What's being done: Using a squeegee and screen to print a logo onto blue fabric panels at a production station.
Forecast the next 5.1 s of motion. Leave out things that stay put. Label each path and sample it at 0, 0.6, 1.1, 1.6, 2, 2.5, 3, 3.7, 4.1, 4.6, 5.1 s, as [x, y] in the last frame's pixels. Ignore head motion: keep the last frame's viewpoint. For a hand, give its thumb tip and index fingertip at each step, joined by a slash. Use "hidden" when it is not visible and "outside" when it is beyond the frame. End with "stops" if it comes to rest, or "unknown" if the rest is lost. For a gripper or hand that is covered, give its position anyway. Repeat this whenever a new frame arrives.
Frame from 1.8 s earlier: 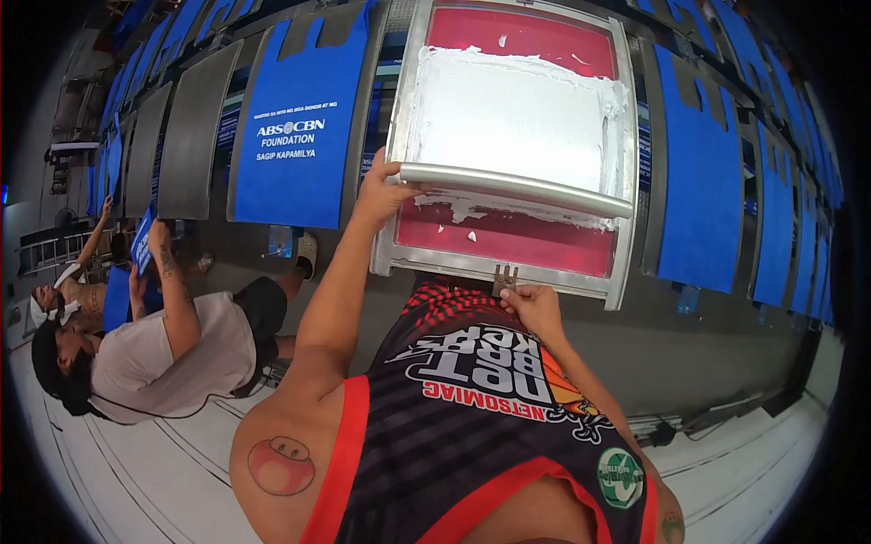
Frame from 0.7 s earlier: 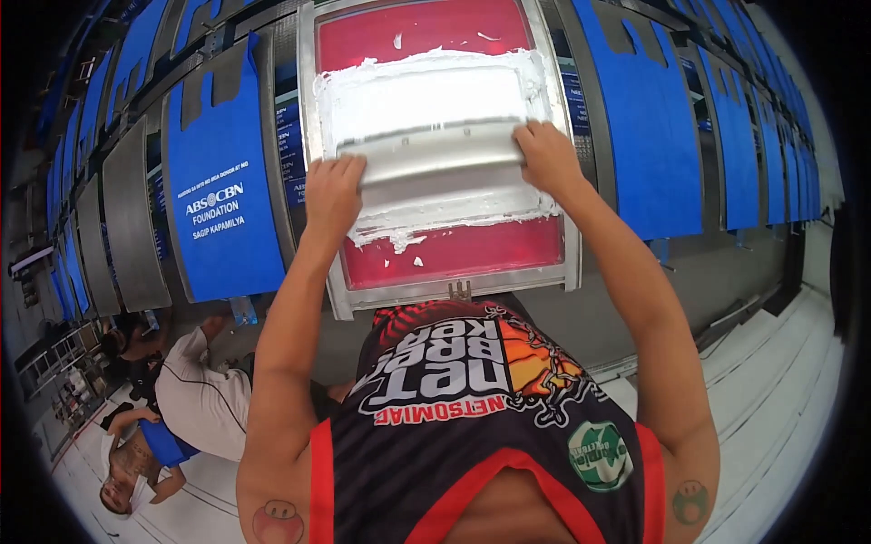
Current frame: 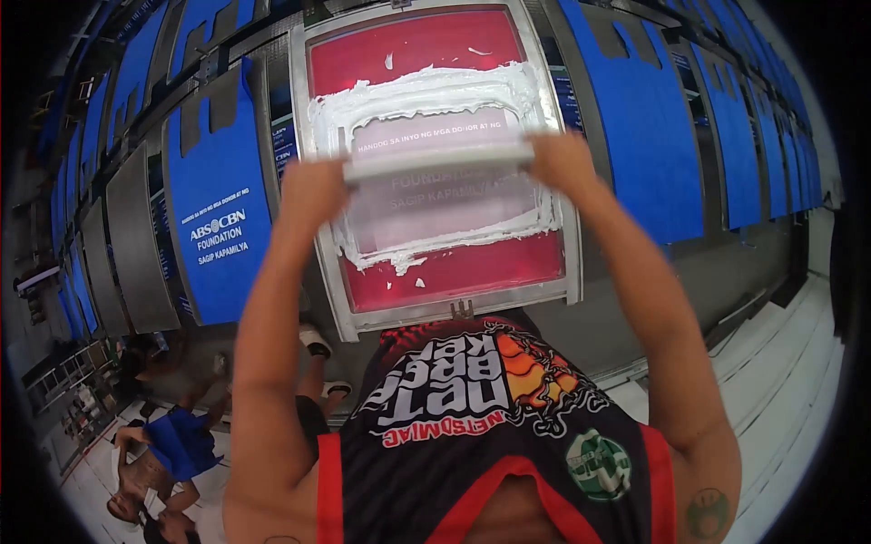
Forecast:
metal-handled squeegee: [435, 159] [454, 248] [421, 76] [419, 49] [414, 84] [449, 257] [439, 231] [432, 204] [435, 206] [425, 130] [425, 115]
left hand: [351, 189]/[347, 173] [366, 262]/[370, 248] [422, 88]/[421, 60] [405, 67]/[405, 41] [408, 98]/[411, 71] [435, 260]/[441, 253] [338, 265]/[338, 240] [341, 221]/[343, 202] [337, 234]/[348, 213] [333, 154]/[334, 146] [333, 145]/[335, 134]
right hand: [531, 164]/[527, 150] [544, 234]/[533, 220] [496, 215]/[515, 219] [467, 332]/[464, 334] [460, 318]/[458, 320] [457, 315]/[456, 317] [459, 319]/[460, 322] [530, 201]/[524, 183] [537, 200]/[522, 183] [518, 119]/[515, 117] [513, 114]/[512, 104]

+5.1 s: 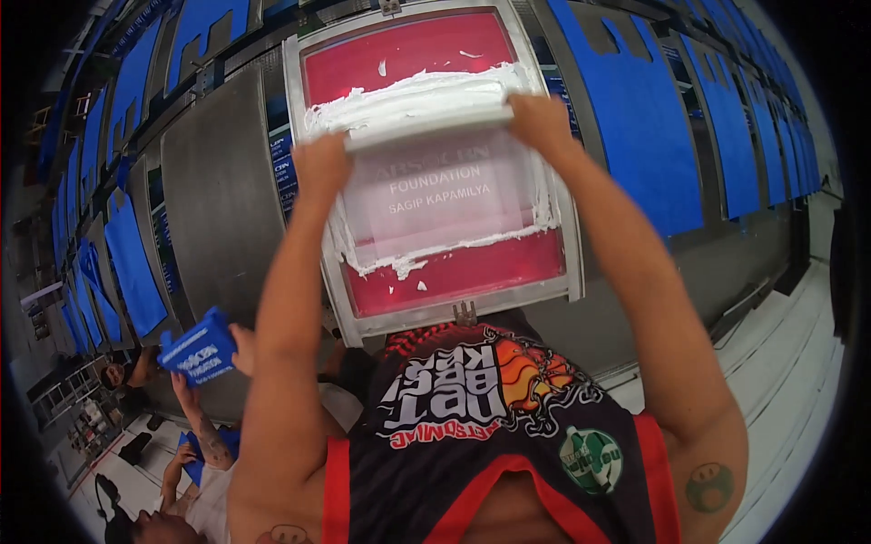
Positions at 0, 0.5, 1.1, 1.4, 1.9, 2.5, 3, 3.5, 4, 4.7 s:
metal-handled squeegee: [429, 124] [421, 122] [417, 49] [420, 50] [454, 237] [417, 210] [583, 184] [635, 169] [649, 180] [650, 178]
aluminium-framed red printing screen: [430, 166] [430, 166] [435, 168] [439, 170] [438, 158] [435, 157] [579, 143] [607, 132] [616, 140] [621, 145]
left hand: [342, 153]/[344, 143] [335, 149]/[341, 137] [417, 76]/[417, 53] [416, 69]/[413, 47] [443, 238]/[454, 222] [331, 255]/[316, 225] [508, 207]/[496, 182] [580, 184]/[564, 171] [594, 196]/[577, 191] [601, 196]/[583, 186]
right hand: [513, 120]/[512, 110] [508, 115]/[505, 103] [463, 324]/[467, 329] [475, 341]/[471, 340] [466, 316]/[467, 320] [574, 216]/[574, 220] [691, 222]/[672, 230] [705, 190]/[691, 203] [667, 277]/[659, 278] [651, 275]/[647, 277]

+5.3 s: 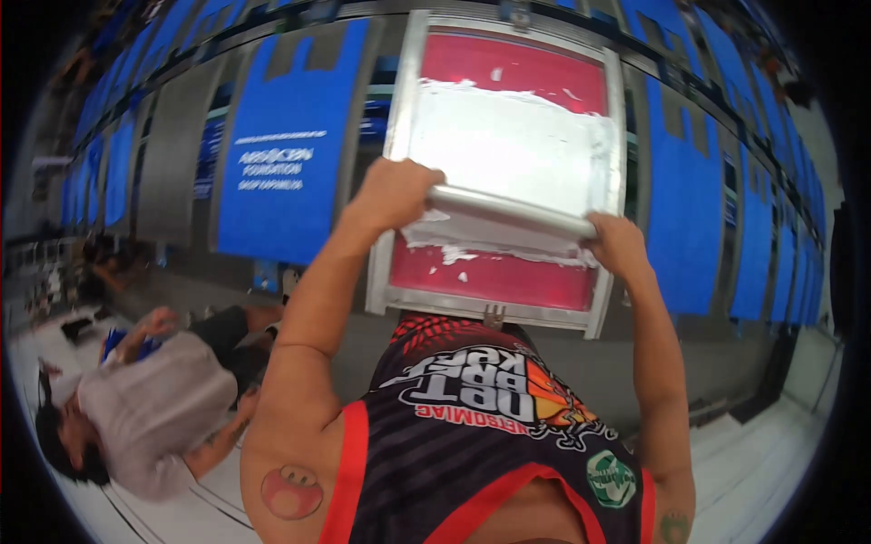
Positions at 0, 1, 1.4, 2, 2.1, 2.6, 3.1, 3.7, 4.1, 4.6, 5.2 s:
metal-handled squeegee: [506, 212] [524, 137] [521, 191] [523, 124] [526, 107] [526, 88] [519, 87] [496, 241] [503, 217] [523, 209] [515, 194]
aluminium-framed red printing screen: [506, 169] [506, 169] [506, 169] [506, 169] [506, 169] [502, 183] [509, 183] [500, 172] [501, 172] [547, 180] [524, 173]
left hand: [423, 199]/[430, 188] [452, 129]/[454, 123] [441, 179]/[449, 178] [449, 120]/[450, 106] [449, 103]/[448, 87] [519, 96]/[525, 74] [511, 99]/[516, 76] [480, 237]/[488, 230] [412, 223]/[404, 201] [423, 200]/[421, 175] [408, 197]/[401, 178]
right hand: [591, 243]/[586, 223] [605, 166]/[603, 153] [600, 220]/[598, 201] [595, 147]/[593, 134] [592, 139]/[594, 123] [482, 323]/[480, 332] [494, 329]/[495, 331] [487, 321]/[492, 322] [612, 252]/[591, 258] [632, 286]/[614, 291] [625, 266]/[613, 272]

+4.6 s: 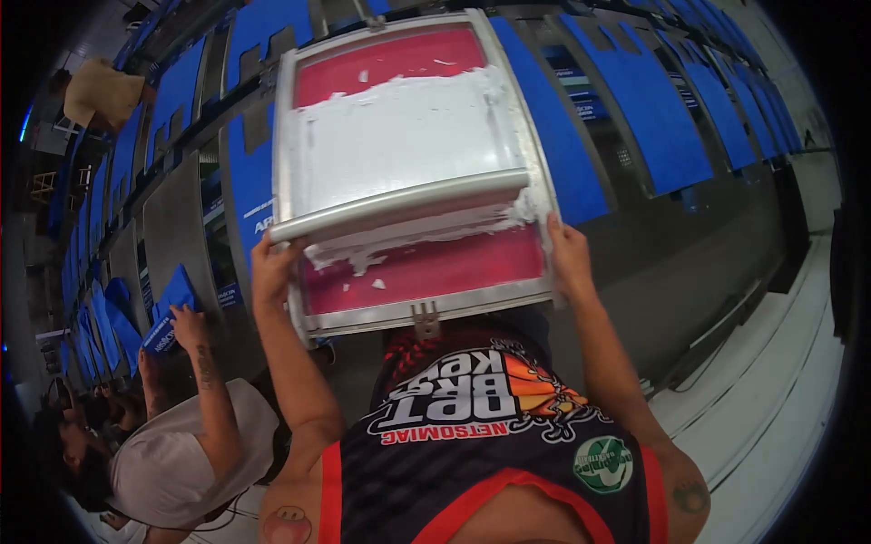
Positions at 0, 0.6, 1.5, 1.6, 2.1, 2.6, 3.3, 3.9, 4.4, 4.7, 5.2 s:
metal-handled squeegee: [400, 207] [375, 196] [390, 214] [389, 222] [364, 132] [402, 258] [370, 126] [368, 104] [356, 78] [348, 72] [409, 267]
aluminium-framed red printing screen: [411, 169] [381, 174] [388, 177] [381, 174] [381, 174] [381, 174] [381, 174] [381, 174] [392, 188] stops
left hand: [304, 243]/[296, 224] [282, 245]/[274, 233] [301, 253]/[294, 240] [295, 258]/[279, 243] [288, 159]/[297, 146] [314, 290]/[320, 276] [297, 155]/[296, 147] [302, 133]/[299, 117] [354, 95]/[350, 73] [350, 88]/[345, 66] [394, 267]/[404, 249]
right hand: [550, 215]/[541, 233] [524, 198]/[526, 215] [522, 195]/[529, 205] [498, 195]/[523, 171] [447, 113]/[431, 101] [498, 225]/[490, 223] [453, 109]/[450, 98] [447, 96]/[448, 79] [428, 328]/[431, 338] [433, 335]/[431, 339] [428, 325]/[430, 332]

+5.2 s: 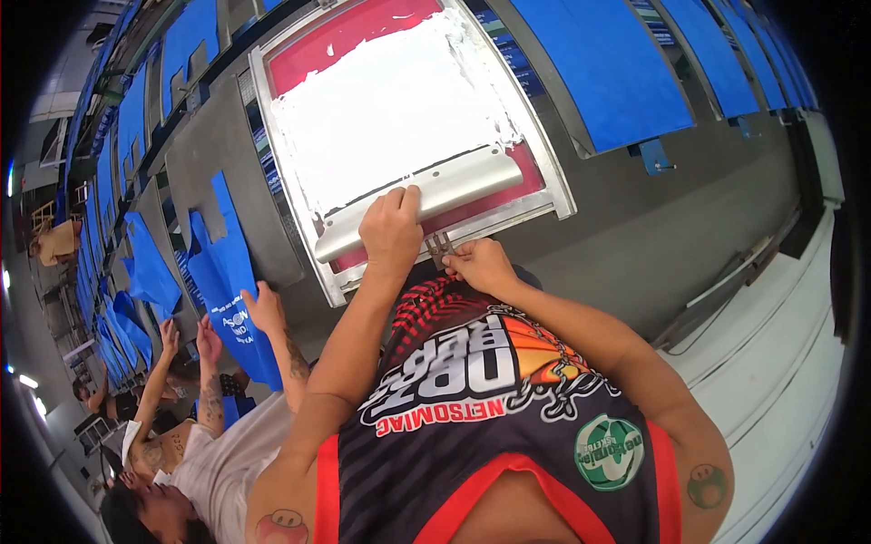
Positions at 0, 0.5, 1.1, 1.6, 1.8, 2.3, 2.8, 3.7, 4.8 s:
metal-handled squeegee: [419, 204] [399, 178] [561, 92] [586, 80] [588, 82] [591, 99] [601, 64] [582, 56] outside
aluminium-framed red printing screen: [400, 125] [393, 124] [552, 60] [567, 56] [567, 59] [576, 72] [577, 57] stops
left hand: [405, 205]/[413, 188] [314, 227]/[306, 211] [474, 111]/[451, 88] [523, 102]/[507, 86] [526, 103]/[505, 84] [531, 115]/[496, 90] [535, 72]/[538, 54] [513, 66]/[516, 62] [487, 9]/outside
right hand: [446, 258]/[449, 265] [540, 131]/[536, 144] [679, 105]/[669, 125] [675, 81]/[669, 98] [675, 85]/[668, 99] [679, 94]/[670, 106] [660, 75]/[650, 60] [637, 51]/[627, 46] [608, 7]/outside

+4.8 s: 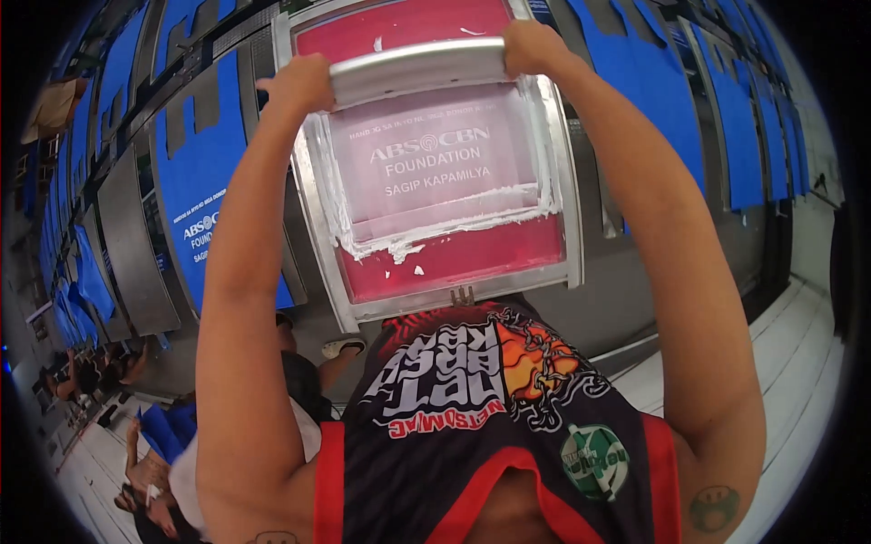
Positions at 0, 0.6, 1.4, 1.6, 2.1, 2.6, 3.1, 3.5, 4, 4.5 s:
metal-handled squeegee: [415, 68] [408, 55] [448, 255] [439, 212] [439, 197] [631, 150] [641, 155] [646, 156] [656, 177] [639, 113]
aluminium-framed red printing screen: [433, 152] [422, 152] [432, 158] [440, 156] [481, 135] [622, 122] [610, 112] [611, 118] [623, 117] [623, 117]
left hand: [327, 97]/[329, 78] [406, 67]/[405, 41] [434, 257]/[447, 241] [356, 253]/[337, 221] [345, 242]/[319, 201] [580, 168]/[567, 148] [590, 175]/[572, 162] [597, 175]/[578, 162] [609, 188]/[607, 162] [595, 110]/[603, 100]
right hand: [514, 72]/[510, 57] [455, 308]/[458, 316] [460, 305]/[464, 305] [548, 245]/[546, 243] [613, 209]/[594, 216] [700, 180]/[684, 188] [707, 200]/[707, 184] [644, 245]/[637, 249] [706, 208]/[718, 179] [674, 120]/[672, 107]

